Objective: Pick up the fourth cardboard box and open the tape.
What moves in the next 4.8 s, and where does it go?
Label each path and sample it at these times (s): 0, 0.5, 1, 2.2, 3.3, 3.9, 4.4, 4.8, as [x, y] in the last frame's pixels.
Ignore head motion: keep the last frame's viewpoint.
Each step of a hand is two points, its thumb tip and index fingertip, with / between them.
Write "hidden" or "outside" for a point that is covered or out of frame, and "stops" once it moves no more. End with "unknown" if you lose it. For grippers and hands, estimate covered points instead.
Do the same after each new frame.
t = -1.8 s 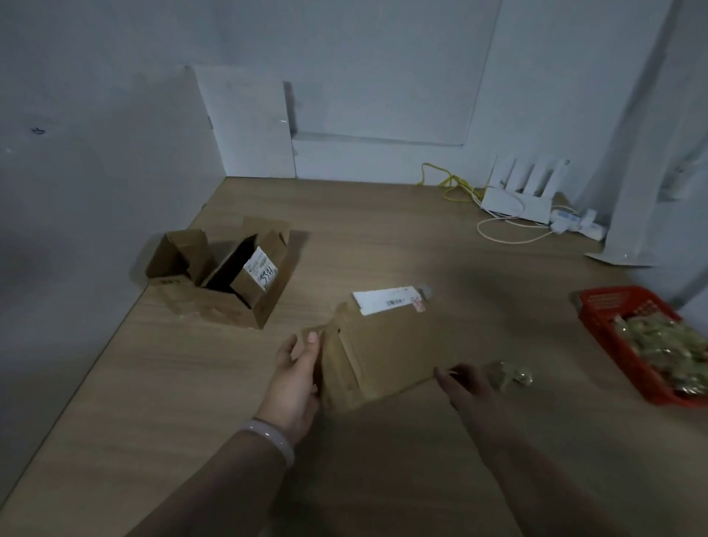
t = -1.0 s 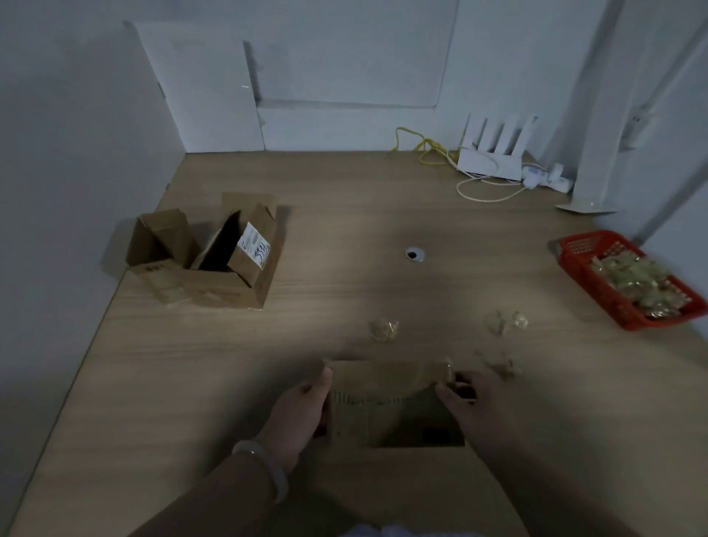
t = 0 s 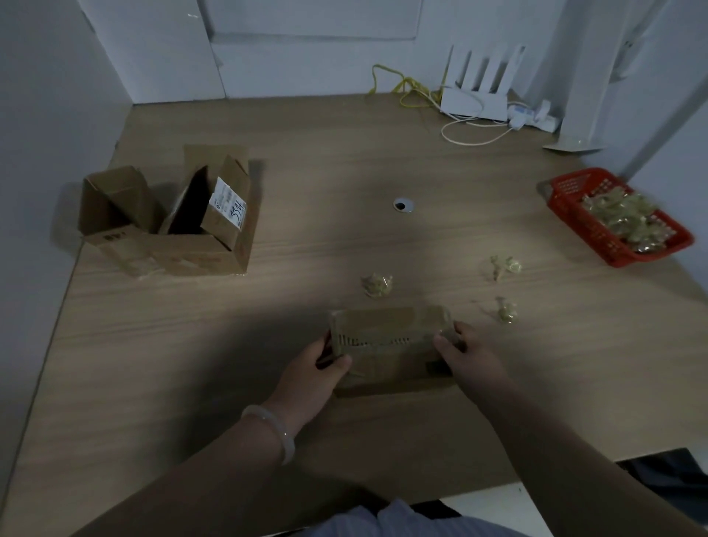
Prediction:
small cardboard box with white labels: [392, 350] [403, 361] [407, 350] [386, 364] [384, 375] stops
strip of clear packing tape: [387, 341] [387, 341] [387, 341] [387, 341] [326, 328] [320, 316] [328, 330] [333, 338]
left hand: [349, 357]/[347, 336] [364, 361]/[361, 344] [362, 326]/[362, 340] [346, 354]/[342, 348] [323, 344]/[330, 344] [316, 346]/[321, 349] [330, 348]/[331, 346] [330, 352]/[332, 347]
right hand: [433, 336]/[445, 324] [446, 352]/[451, 343] [452, 320]/[461, 315] [427, 358]/[433, 333] [362, 375]/[365, 335] [361, 375]/[364, 335] [360, 375]/[363, 335] [358, 403]/[361, 331]

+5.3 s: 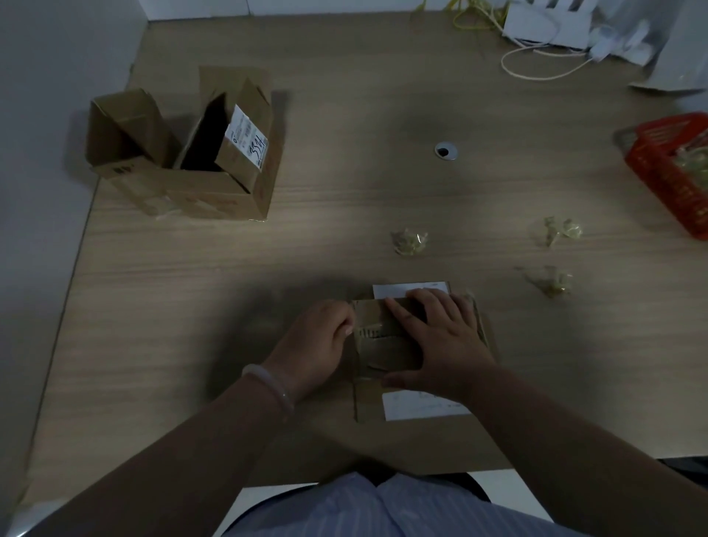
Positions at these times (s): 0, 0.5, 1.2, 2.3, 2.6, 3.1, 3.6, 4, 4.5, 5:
strip of clear packing tape: [361, 330] [364, 332] [355, 328] [348, 328] [348, 329] [348, 329] [352, 324] [349, 331] [358, 323] [364, 302]
left hand: [346, 324]/[347, 327] [356, 332]/[342, 319] [343, 339]/[346, 340] [347, 348]/[342, 348] [342, 351]/[343, 344] [344, 360]/[343, 365] [346, 353]/[349, 365] [333, 324]/[325, 317] [350, 328]/[347, 335] [358, 300]/[363, 303]
right hand: [380, 377]/[387, 294] [379, 377]/[386, 293] [378, 372]/[389, 291] [374, 366]/[391, 289] [375, 366]/[391, 290] [374, 366]/[391, 288] [372, 365]/[391, 290] [373, 364]/[391, 288] [373, 366]/[390, 287] [385, 334]/[390, 294]

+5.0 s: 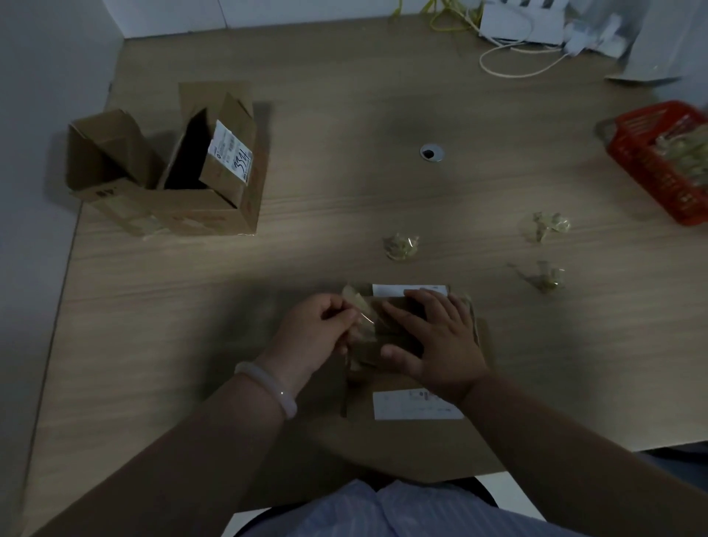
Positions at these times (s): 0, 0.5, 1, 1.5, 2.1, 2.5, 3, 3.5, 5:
small cardboard box with white labels: [407, 349] [407, 356] [411, 352] [415, 351] [416, 351] [423, 348] [431, 348] stops
strip of clear packing tape: [360, 312] [387, 321] [420, 313] [426, 324] [437, 329] [427, 334] [445, 328] [453, 324] [459, 321]
left hand: [353, 310]/[358, 313] [374, 328]/[384, 323] [393, 343]/[388, 302] [416, 366]/[401, 296] [416, 356]/[415, 302] [422, 350]/[416, 300] [426, 348]/[411, 303] [425, 349]/[408, 307] [427, 350]/[406, 313]
right hand: [383, 343]/[385, 302] [392, 329]/[396, 323] [433, 327]/[432, 309] [433, 322]/[428, 310] [443, 342]/[443, 316] [473, 298]/[460, 292] [465, 294]/[470, 297] [491, 305]/[484, 301] [490, 307]/[498, 313]

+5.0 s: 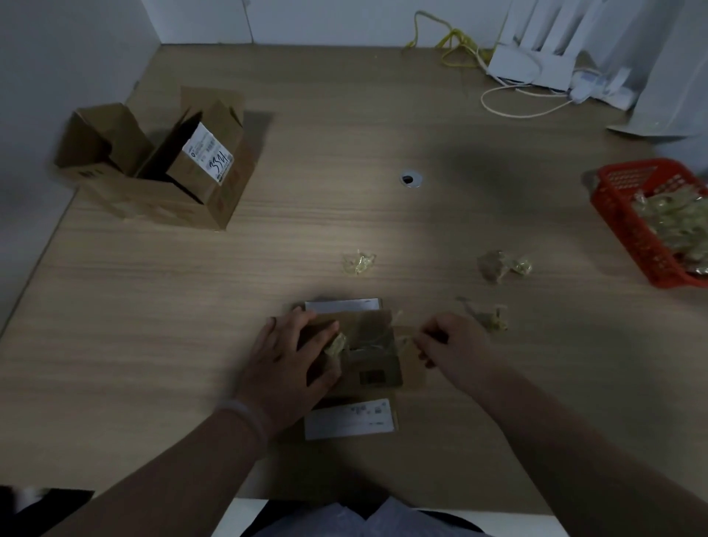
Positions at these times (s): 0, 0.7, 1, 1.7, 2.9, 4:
strip of clear packing tape: [376, 343] [369, 340] [375, 344] [376, 347] [381, 322] [375, 347]
left hand: [335, 365]/[330, 327] [336, 368]/[331, 327] [337, 370]/[331, 326] [336, 370]/[331, 327] [334, 366]/[325, 315] [334, 364]/[323, 311]
right hand: [414, 335]/[418, 342] [417, 334]/[409, 319] [398, 354]/[392, 348] [398, 343]/[401, 344] [380, 320]/[389, 318] [368, 351]/[374, 341]

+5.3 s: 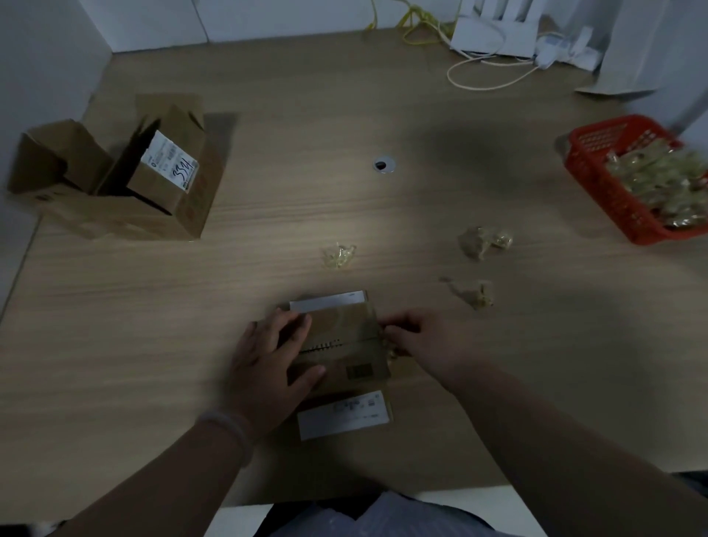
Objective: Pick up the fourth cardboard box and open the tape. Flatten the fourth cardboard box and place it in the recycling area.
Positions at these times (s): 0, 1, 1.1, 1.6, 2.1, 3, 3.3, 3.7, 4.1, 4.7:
small cardboard box with white labels: [334, 357] [334, 358] [335, 358] [333, 359] [334, 358] [324, 362] [313, 364] [304, 366] [288, 348] [265, 302]
strip of clear packing tape: [389, 343] [386, 294] [375, 295] [384, 304] [393, 292] [415, 257] stops
left hand: [321, 364]/[306, 317] [320, 365]/[309, 318] [320, 366]/[310, 319] [320, 366]/[310, 316] [321, 366]/[309, 319] [302, 366]/[262, 317] [239, 366]/[248, 362] [257, 401]/[253, 355] [281, 361]/[212, 294] [180, 387]/[205, 316]
right hand: [385, 328]/[377, 322] [390, 281]/[388, 278] [372, 287]/[370, 284] [378, 301]/[383, 302] [404, 284]/[406, 288] [381, 330]/[372, 315] [377, 335]/[365, 334] [343, 371]/[340, 344] [301, 355]/[342, 280] [330, 279]/[324, 275]

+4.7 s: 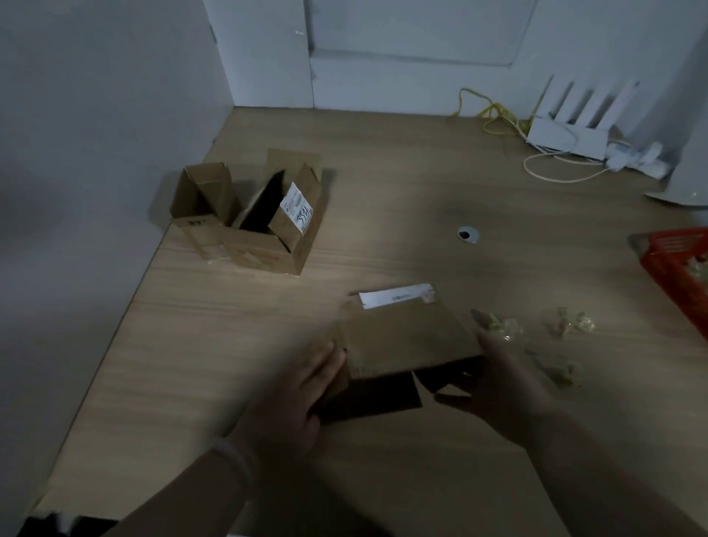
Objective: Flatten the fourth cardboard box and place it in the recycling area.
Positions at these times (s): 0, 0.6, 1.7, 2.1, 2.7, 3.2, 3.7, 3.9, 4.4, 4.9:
small cardboard box with white labels: [396, 350] [363, 432] [362, 412] [360, 415] [418, 415] outside hidden hidden hidden outside
left hand: [315, 415]/[343, 353] [334, 463]/[331, 414] [345, 431]/[337, 380] [316, 424]/[282, 376] [355, 407]/[338, 383] [652, 523]/[623, 465] unknown
right hand: [460, 340]/[445, 334] [421, 466]/[436, 472] [389, 413]/[406, 374] [422, 436]/[453, 407] [494, 462]/[514, 460] outside unknown

